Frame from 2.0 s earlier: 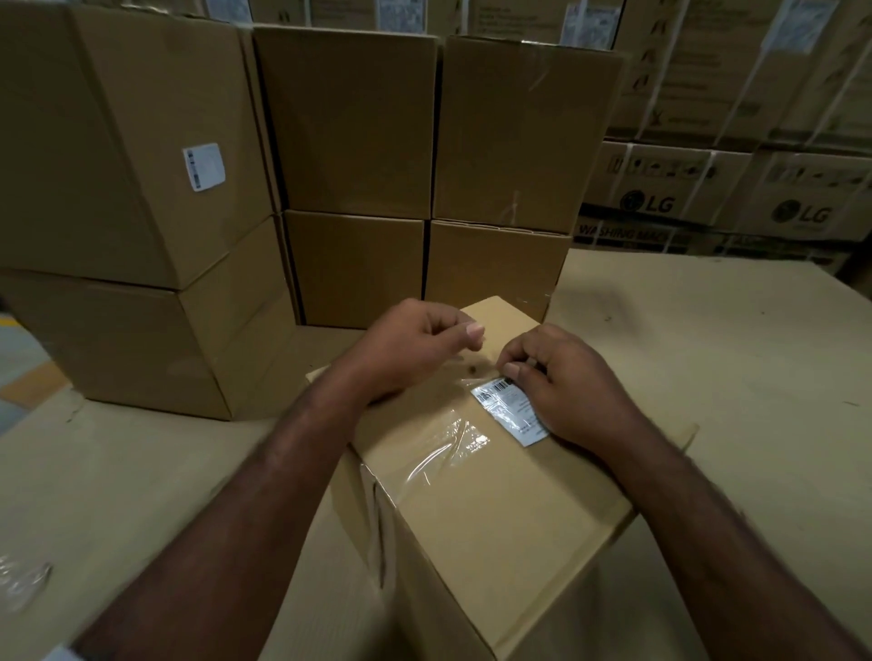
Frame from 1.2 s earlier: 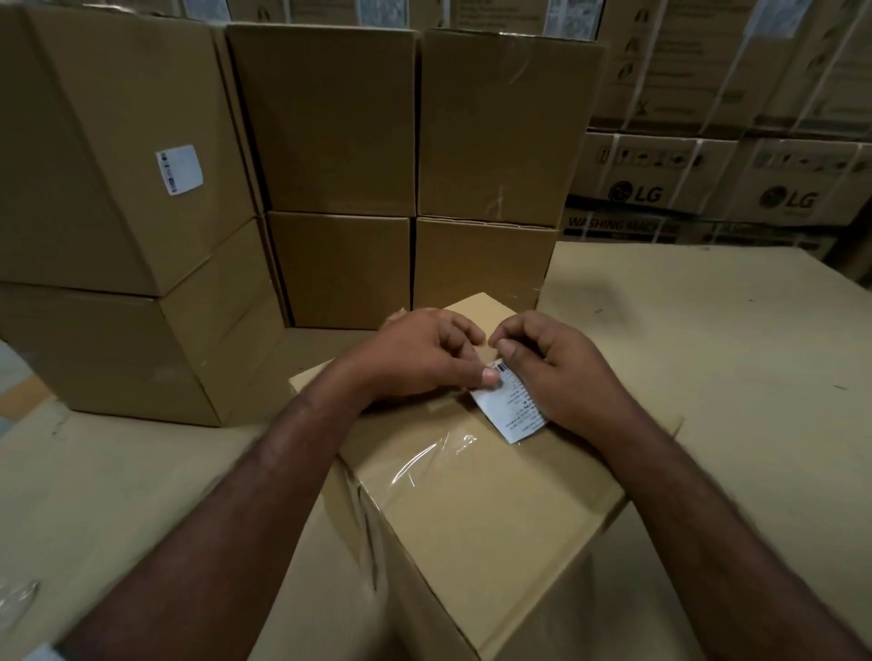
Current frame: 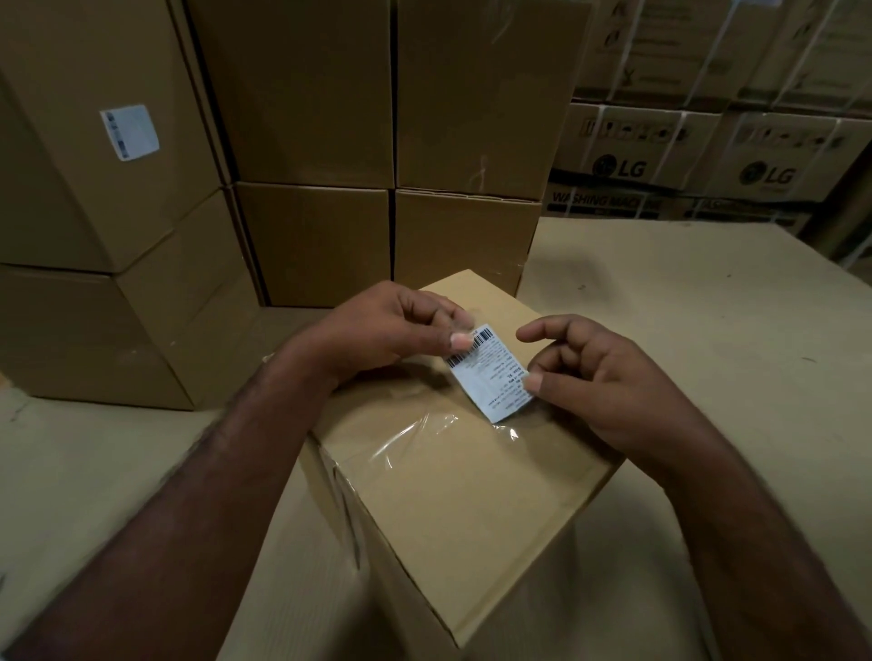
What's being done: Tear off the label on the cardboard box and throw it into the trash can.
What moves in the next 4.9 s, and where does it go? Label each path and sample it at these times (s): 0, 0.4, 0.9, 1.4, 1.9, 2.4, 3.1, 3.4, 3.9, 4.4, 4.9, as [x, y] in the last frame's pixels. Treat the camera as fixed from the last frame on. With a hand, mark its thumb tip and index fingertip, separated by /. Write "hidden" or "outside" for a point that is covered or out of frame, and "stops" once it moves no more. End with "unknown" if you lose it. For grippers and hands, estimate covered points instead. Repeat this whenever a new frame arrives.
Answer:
white barcode label with clear tape: [490, 373] [493, 340] [441, 221] [438, 232] [453, 239] [449, 241] [441, 238] [448, 239] [451, 241] [456, 246] [458, 248]
left hand: [464, 347]/[459, 353] [465, 312]/[458, 322] [417, 222]/[412, 236] [418, 232]/[416, 243] [428, 237]/[424, 245] [423, 240]/[420, 247] [416, 239]/[416, 245] [424, 240]/[424, 247] [424, 242]/[424, 248] [428, 247]/[429, 253] [430, 250]/[430, 255]
right hand: [525, 375]/[517, 336] [541, 366]/[534, 332] [488, 422]/[500, 400] [420, 347]/[460, 332] [452, 389]/[497, 368] [473, 422]/[518, 403] [462, 374]/[506, 361] [494, 356]/[533, 350] [497, 369]/[532, 359] [496, 399]/[472, 368] [441, 451]/[404, 396]

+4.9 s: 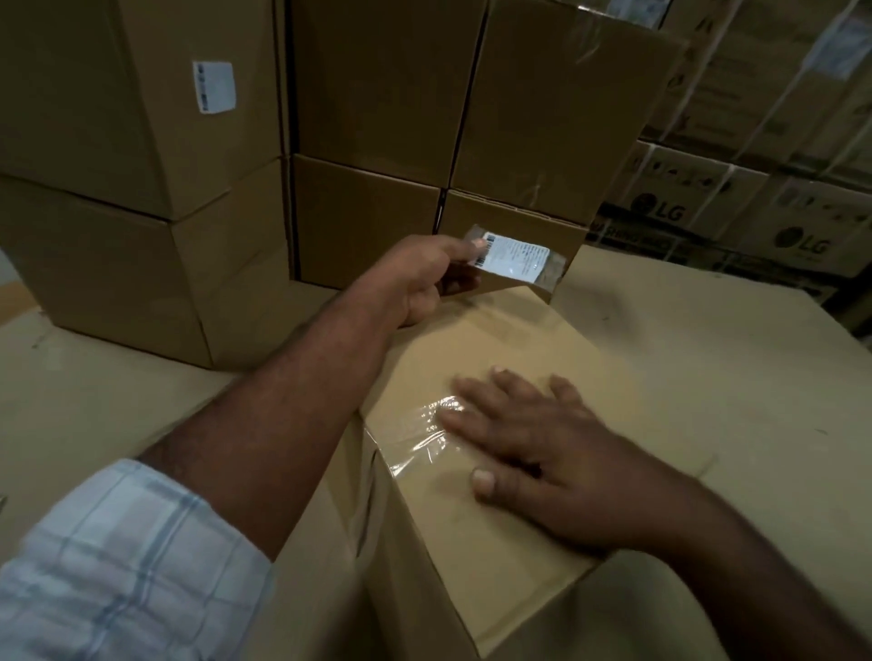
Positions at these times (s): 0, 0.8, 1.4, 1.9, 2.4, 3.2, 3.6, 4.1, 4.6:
taped cardboard box: [511, 477] [648, 470] outside outside outside outside outside stops
white barcode label with clear tape: [514, 258] [683, 313] outside outside outside outside outside hidden hidden
left hand: [483, 254]/[484, 259] [666, 291]/[655, 305] outside outside outside outside outside outside unknown
right hand: [491, 453]/[450, 392] [827, 581]/[788, 552] outside outside outside outside outside unknown

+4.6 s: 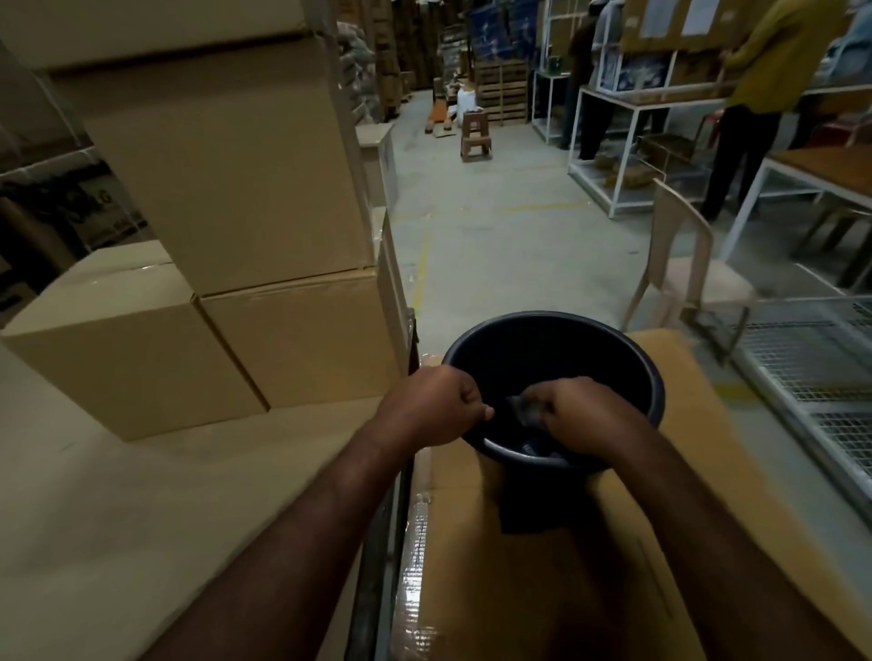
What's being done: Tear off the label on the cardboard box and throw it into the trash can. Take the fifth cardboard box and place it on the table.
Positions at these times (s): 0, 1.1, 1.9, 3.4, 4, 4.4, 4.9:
right hand: [539, 410]/[520, 395] [504, 363]/[521, 386] unknown

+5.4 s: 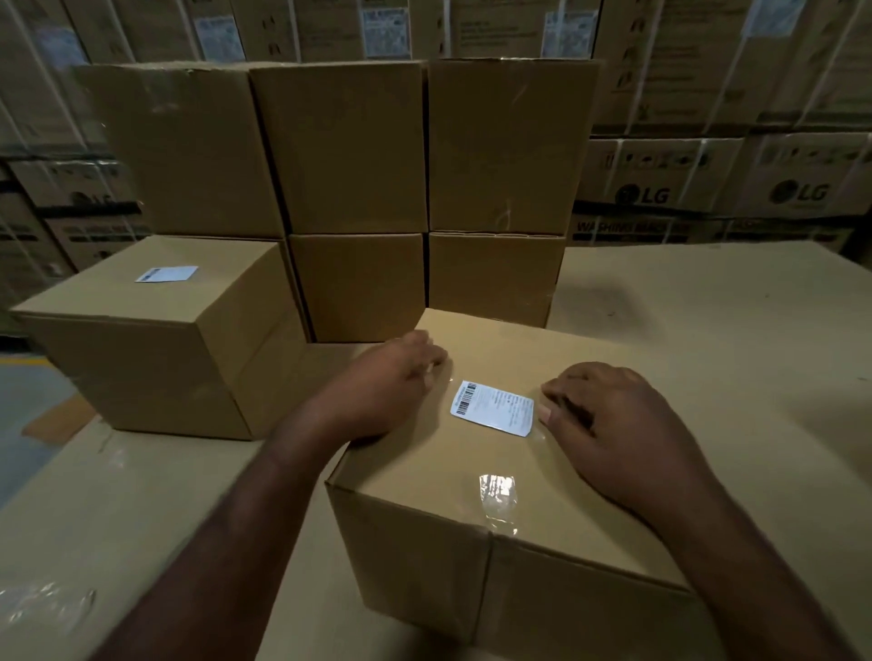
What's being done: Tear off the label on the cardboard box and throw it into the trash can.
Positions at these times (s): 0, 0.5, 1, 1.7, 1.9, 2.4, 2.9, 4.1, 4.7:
white barcode label with clear tape: [493, 408] [493, 408] [493, 408] [493, 408] [493, 408] [493, 407] [497, 398] [513, 395] [459, 293]
left hand: [433, 370]/[450, 347] [426, 375]/[461, 380] [437, 374]/[454, 384] [433, 379]/[463, 380] [447, 380]/[464, 381] [458, 371]/[454, 370] [460, 348]/[467, 359] [501, 373]/[495, 329] [431, 316]/[429, 320]
right hand: [546, 406]/[544, 394] [542, 407]/[541, 390] [540, 406]/[541, 387] [543, 407]/[537, 389] [543, 405]/[539, 388] [546, 406]/[539, 388] [544, 406]/[539, 387] [539, 412]/[530, 373] [519, 398]/[548, 392]

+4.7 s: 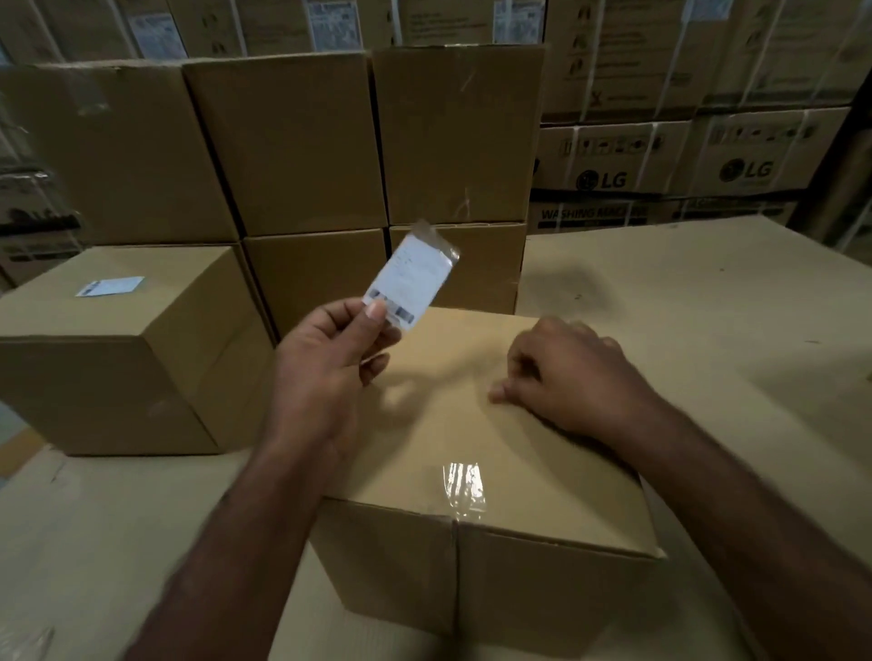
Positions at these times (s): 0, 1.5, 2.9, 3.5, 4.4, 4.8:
taped cardboard box: [480, 474] [480, 474] [480, 474] [518, 460] [703, 479] outside
white barcode label with clear tape: [409, 281] [416, 298] [430, 314] [436, 373] [635, 372] outside
left hand: [384, 307]/[383, 312] [393, 312]/[388, 321] [406, 325]/[399, 336] [391, 386]/[392, 384] [603, 401]/[597, 391] [871, 221]/[810, 226]
right hand: [482, 385]/[512, 377] [435, 364]/[472, 354] [457, 425]/[446, 387] [610, 448]/[638, 397] [820, 580]/[867, 549] outside

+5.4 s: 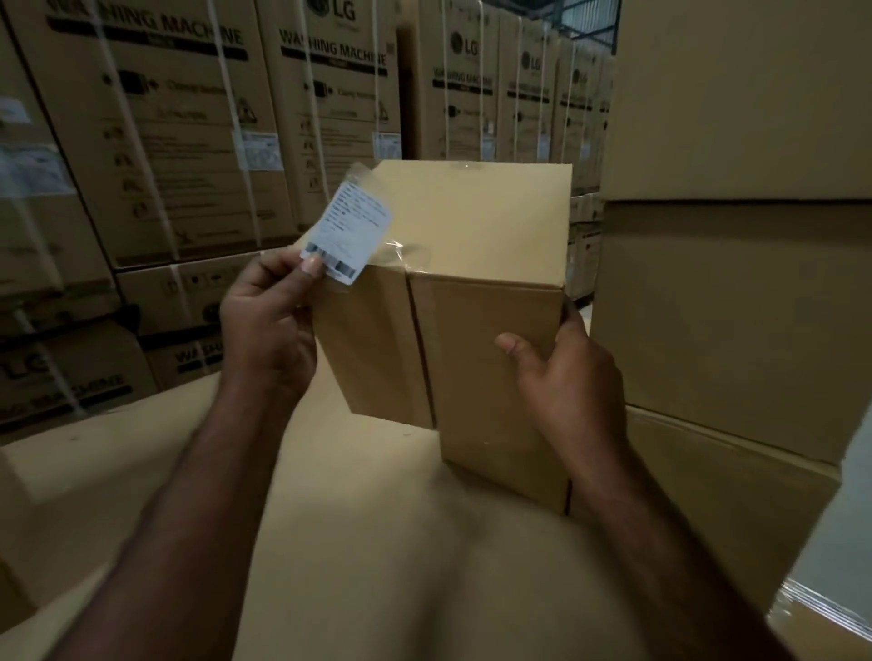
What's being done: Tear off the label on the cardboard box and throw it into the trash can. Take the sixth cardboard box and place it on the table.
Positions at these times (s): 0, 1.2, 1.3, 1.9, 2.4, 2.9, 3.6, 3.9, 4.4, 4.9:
taped cardboard box: [443, 300] [492, 282] [498, 280] [505, 277] [505, 277] [505, 277] [505, 277] [505, 277] [505, 277] hidden
white barcode label with clear tape: [346, 232] [473, 248] [489, 253] [523, 327] [713, 548] outside hidden hidden hidden hidden
left hand: [317, 263]/[309, 262] [462, 279]/[459, 274] [479, 283]/[475, 279] [494, 343]/[495, 341] [664, 531]/[651, 522] outside outside outside [345, 609]/[377, 621] unknown
right hand: [501, 327]/[549, 297] [540, 399]/[544, 398] [528, 393]/[526, 394] [564, 352]/[551, 356] [745, 531]/[750, 517] outside outside outside [504, 572]/[511, 611] unknown

